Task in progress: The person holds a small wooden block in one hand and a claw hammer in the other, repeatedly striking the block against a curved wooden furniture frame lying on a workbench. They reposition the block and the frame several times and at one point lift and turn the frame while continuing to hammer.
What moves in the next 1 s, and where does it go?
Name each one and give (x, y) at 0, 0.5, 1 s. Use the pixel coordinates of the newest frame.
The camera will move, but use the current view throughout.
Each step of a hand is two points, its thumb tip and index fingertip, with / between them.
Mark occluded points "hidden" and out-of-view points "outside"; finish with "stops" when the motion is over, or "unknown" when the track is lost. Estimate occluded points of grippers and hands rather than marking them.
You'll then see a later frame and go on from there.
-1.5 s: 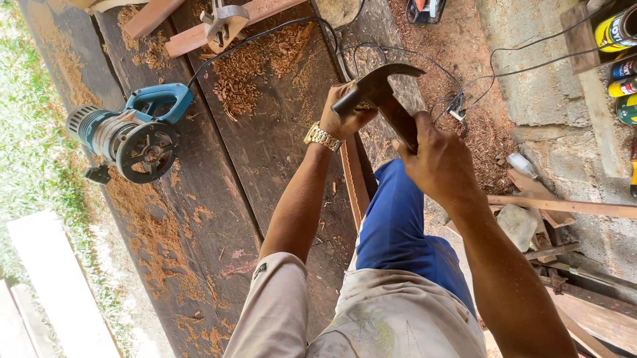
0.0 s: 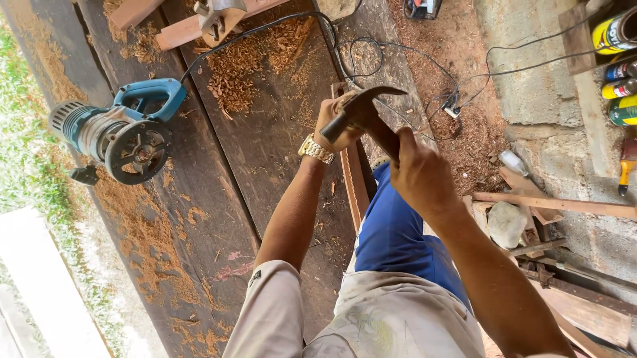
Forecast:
right hand: (396, 150)/(406, 136) (396, 157)/(402, 138) (398, 163)/(403, 143)

